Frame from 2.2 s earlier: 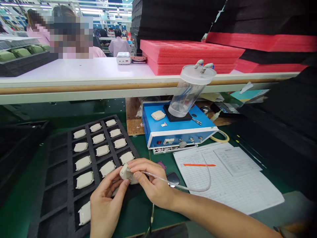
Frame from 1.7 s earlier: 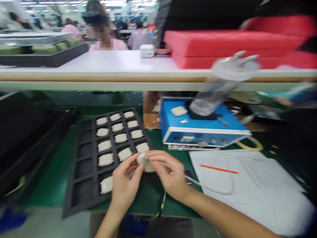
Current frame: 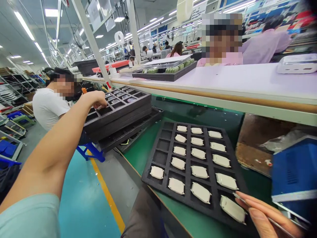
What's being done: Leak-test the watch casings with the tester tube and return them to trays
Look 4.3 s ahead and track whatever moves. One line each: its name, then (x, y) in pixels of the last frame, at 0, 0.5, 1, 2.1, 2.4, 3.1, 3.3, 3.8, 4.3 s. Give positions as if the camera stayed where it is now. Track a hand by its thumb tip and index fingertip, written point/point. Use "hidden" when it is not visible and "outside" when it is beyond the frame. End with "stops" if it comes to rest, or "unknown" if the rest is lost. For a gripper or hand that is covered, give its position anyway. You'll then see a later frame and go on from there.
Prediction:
beige watch casing: hidden (209, 165) (225, 177) (232, 181) (232, 180) (232, 180) (234, 178) stops
left hand: (115, 104)/(108, 104) (201, 160)/(198, 151) (233, 181)/(222, 168) (236, 188)/(221, 176) (235, 188)/(222, 177) (236, 187)/(222, 177) (237, 186)/(221, 175) stops

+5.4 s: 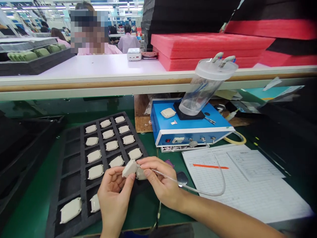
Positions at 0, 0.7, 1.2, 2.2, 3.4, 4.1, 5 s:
beige watch casing: (129, 169) (129, 168) (130, 168) (131, 167) (72, 186) stops
beige watch casing: hidden hidden hidden hidden hidden outside (136, 172)
thin translucent tester tube: (196, 191) (196, 190) (196, 191) (198, 190) hidden (167, 179) (198, 193)
left hand: (135, 172)/(125, 170) (134, 172)/(124, 170) (135, 173)/(124, 170) (135, 171)/(124, 168) (55, 216)/(56, 185) outside (133, 174)/(136, 168)

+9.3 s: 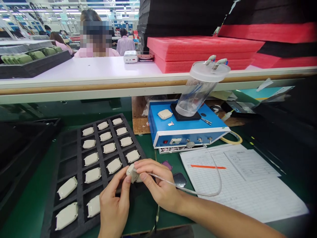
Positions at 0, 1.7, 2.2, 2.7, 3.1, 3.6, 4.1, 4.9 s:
beige watch casing: (132, 173) (71, 176) (69, 168) stops
beige watch casing: hidden hidden hidden outside (132, 172) (133, 172) (133, 171) (133, 169)
thin translucent tester tube: (194, 192) hidden hidden (158, 184) (199, 198) (192, 196) (191, 195) (192, 191)
left hand: (129, 176)/(130, 169) (69, 184)/(77, 173) outside outside (132, 176)/(131, 170) (135, 178)/(135, 170) (134, 178)/(135, 171) (134, 176)/(132, 170)

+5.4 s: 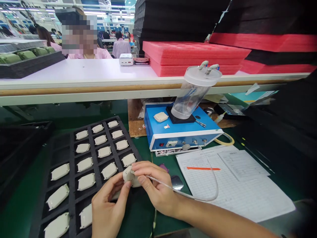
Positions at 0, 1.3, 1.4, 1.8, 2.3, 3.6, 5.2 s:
beige watch casing: (129, 175) (129, 175) (128, 175) (129, 175) (129, 175) (128, 175) (65, 168)
left hand: (130, 182)/(128, 175) (130, 182)/(128, 175) (130, 183)/(128, 175) (130, 183)/(129, 176) (129, 183)/(129, 176) (129, 182)/(129, 176) (48, 177)/(52, 168)

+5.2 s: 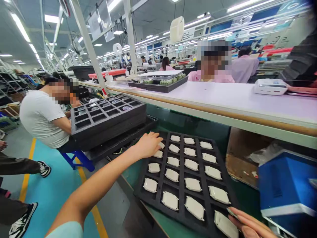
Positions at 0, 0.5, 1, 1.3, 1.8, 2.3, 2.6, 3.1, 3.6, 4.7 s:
beige watch casing: hidden hidden hidden (210, 178) (237, 199) (236, 199) (236, 199) (237, 198) (242, 198) (239, 199)

